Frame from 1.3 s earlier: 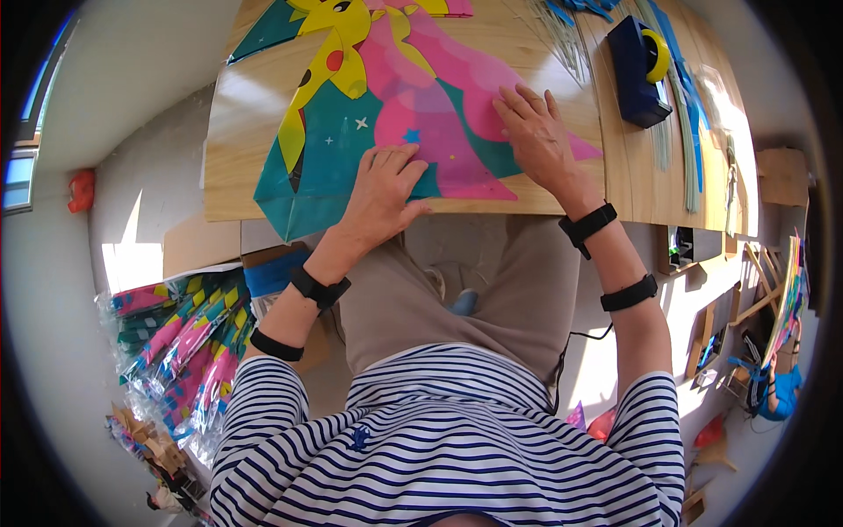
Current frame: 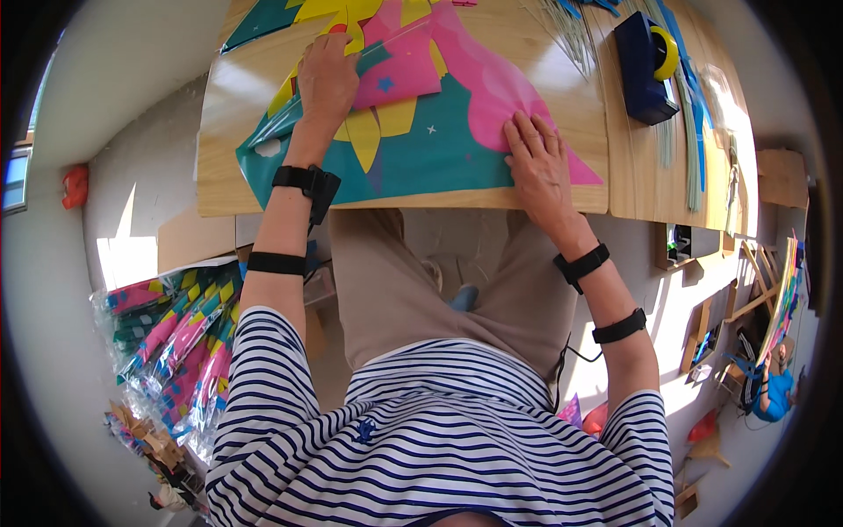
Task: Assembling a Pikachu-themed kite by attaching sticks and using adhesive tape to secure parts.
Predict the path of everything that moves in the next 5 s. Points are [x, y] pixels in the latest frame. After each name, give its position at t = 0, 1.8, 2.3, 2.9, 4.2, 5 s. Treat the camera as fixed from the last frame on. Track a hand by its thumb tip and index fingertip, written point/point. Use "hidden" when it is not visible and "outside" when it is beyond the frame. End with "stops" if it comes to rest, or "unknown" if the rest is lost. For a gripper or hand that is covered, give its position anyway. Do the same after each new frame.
teal and pink Pikachu kite sheet: [402, 95] [404, 76] stops
thin kite stick with white connector: hidden [430, 105] [435, 109] [436, 112] [417, 137] [421, 159]
left hand: [361, 58]/[349, 42] outside outside outside [420, 139]/[417, 135] [414, 158]/[415, 159]
right hand: [513, 158]/[511, 125] [536, 166]/[542, 166] [543, 181]/[550, 176] [540, 187]/[546, 177] [517, 184]/[521, 178] [555, 204]/[560, 188]

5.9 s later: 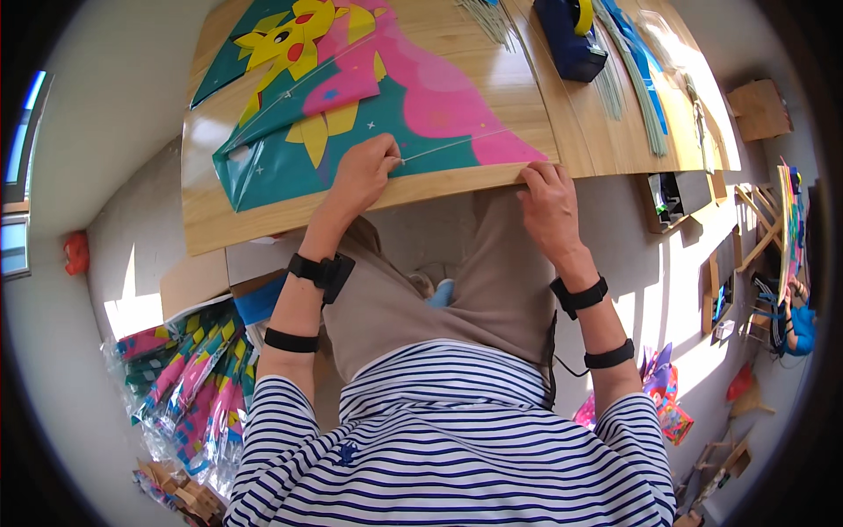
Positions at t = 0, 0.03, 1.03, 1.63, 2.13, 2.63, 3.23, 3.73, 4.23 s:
thin kite stick with white connector: [399, 161] [399, 161] [405, 157] [408, 165] [408, 164] [424, 159] stops
left hand: [397, 161]/[389, 160] [397, 160]/[390, 159] [401, 159]/[398, 159] [400, 164]/[398, 164] [406, 162]/[404, 158] [449, 156]/[448, 155] [457, 156]/[456, 154] [459, 155]/[456, 154] [449, 154]/[447, 151]
right hand: [527, 195]/[525, 173] [527, 195]/[525, 173] [524, 194]/[524, 171] [523, 193]/[524, 171] [530, 189]/[530, 165] [531, 186]/[536, 161] [534, 188]/[540, 162] [536, 189]/[541, 162] [490, 207]/[501, 150]

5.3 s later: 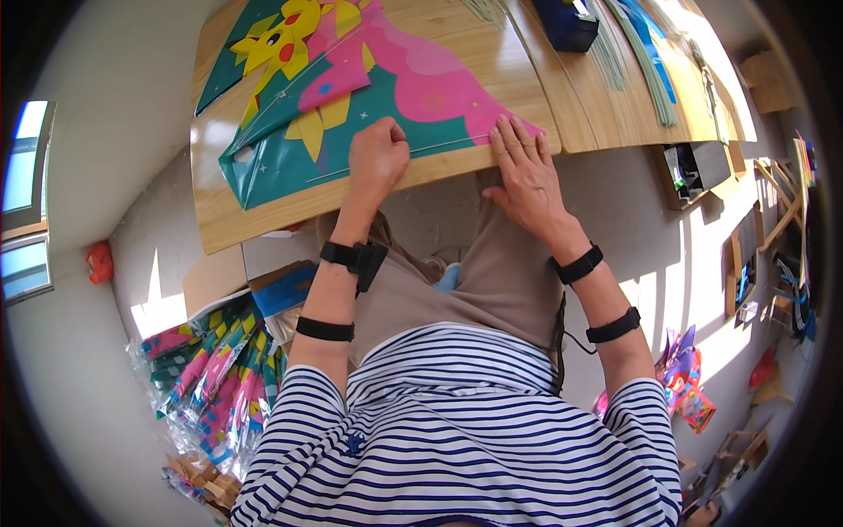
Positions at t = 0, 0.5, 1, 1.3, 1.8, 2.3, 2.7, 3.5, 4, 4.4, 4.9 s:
left hand: [397, 142]/[398, 139] [381, 155]/[386, 145] [390, 150]/[393, 143] [394, 146]/[394, 138] [384, 153]/[389, 145] stops

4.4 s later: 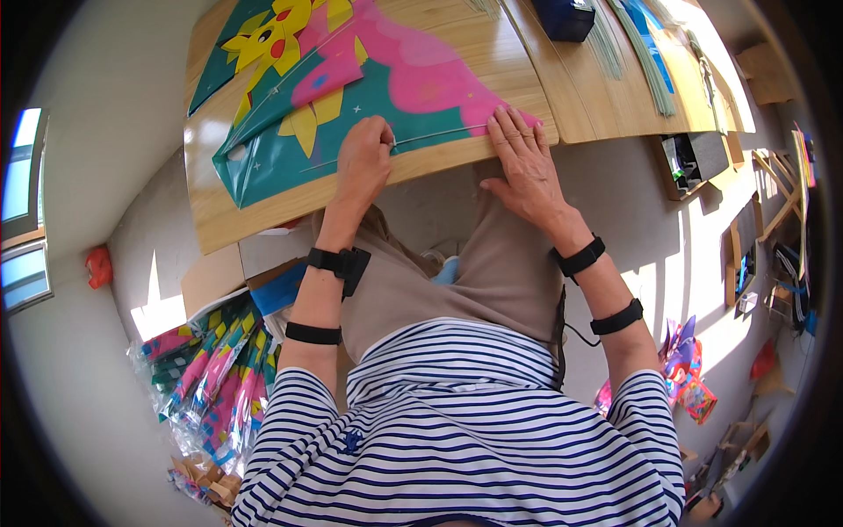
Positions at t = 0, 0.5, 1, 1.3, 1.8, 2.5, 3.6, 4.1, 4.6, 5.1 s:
right hand: [491, 181]/[494, 117] [512, 169]/[524, 117] [496, 175]/[505, 116] [491, 181]/[498, 120] unknown

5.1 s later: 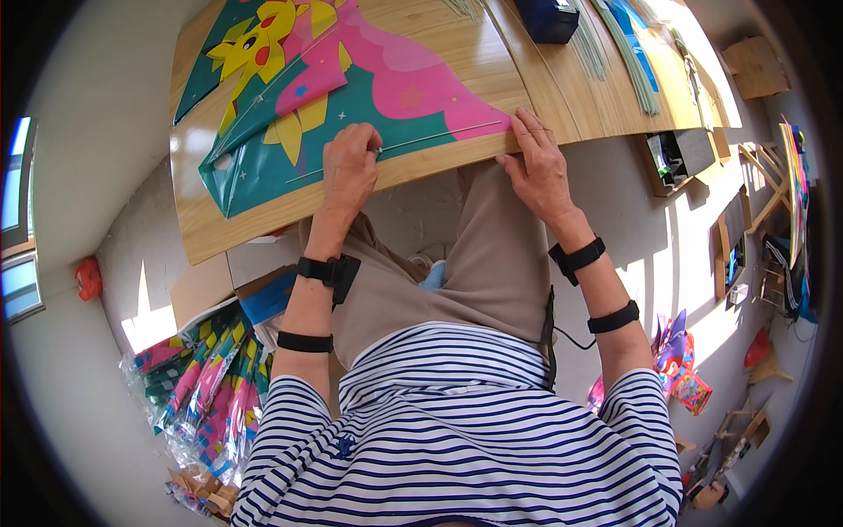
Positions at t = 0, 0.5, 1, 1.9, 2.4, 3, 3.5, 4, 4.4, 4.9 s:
thin kite stick with white connector: hidden hidden hidden [407, 20] [320, 127] [333, 142] [348, 151] [355, 161] [344, 190] [345, 192]
strip of clear adhesive tape: hidden hidden hidden hidden hidden hidden hidden hidden [562, 12] [565, 63]
left hand: [368, 152]/[374, 145] [374, 165]/[371, 160] [380, 203]/[375, 200] [365, 167]/[364, 158] [301, 126]/[313, 103] [318, 147]/[325, 144] [339, 153]/[339, 150] [333, 151]/[334, 152] [337, 186]/[336, 186] [340, 192]/[340, 191]
right hand: [508, 156]/[517, 116] [507, 101]/[517, 79] [427, 17]/[437, 14] [469, 70]/[475, 79] [498, 257]/[503, 257] [504, 267]/[508, 267] [499, 268]/[502, 270] [505, 225]/[502, 226] [566, 16]/[570, 16] [565, 113]/[575, 117]

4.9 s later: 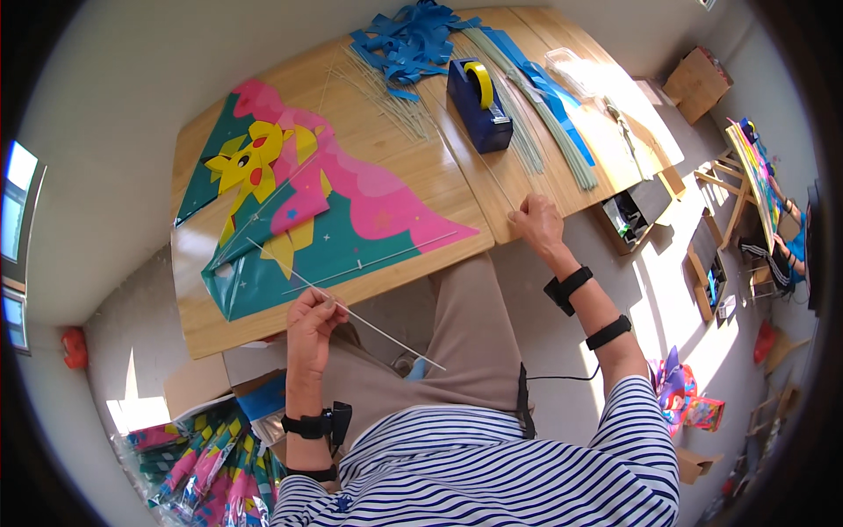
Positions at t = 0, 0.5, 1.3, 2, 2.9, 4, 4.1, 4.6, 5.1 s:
thin kite stick with white connector: [335, 302] [340, 295] [345, 297] [407, 263] [531, 220] [520, 231] [532, 234] [528, 227] [426, 150]
strip of clear adhesive tape: [510, 165] [500, 152] [494, 114] [537, 169] [559, 232] [562, 248] [564, 251] [556, 241] [544, 247]
left hand: [330, 302]/[330, 301] [336, 295]/[335, 293] [343, 295]/[342, 295] [398, 258]/[398, 258] [527, 203]/[525, 206] [511, 208]/[512, 211] [524, 214]/[525, 215] [524, 217]/[525, 219] [417, 139]/[417, 143]
right hand: [515, 210]/[524, 211] [493, 186]/[497, 190] [495, 110]/[501, 116] [571, 215]/[563, 217] [593, 315]/[585, 322] [591, 333]/[586, 339] [589, 334]/[584, 342] [586, 336]/[581, 343] [582, 339]/[577, 347]

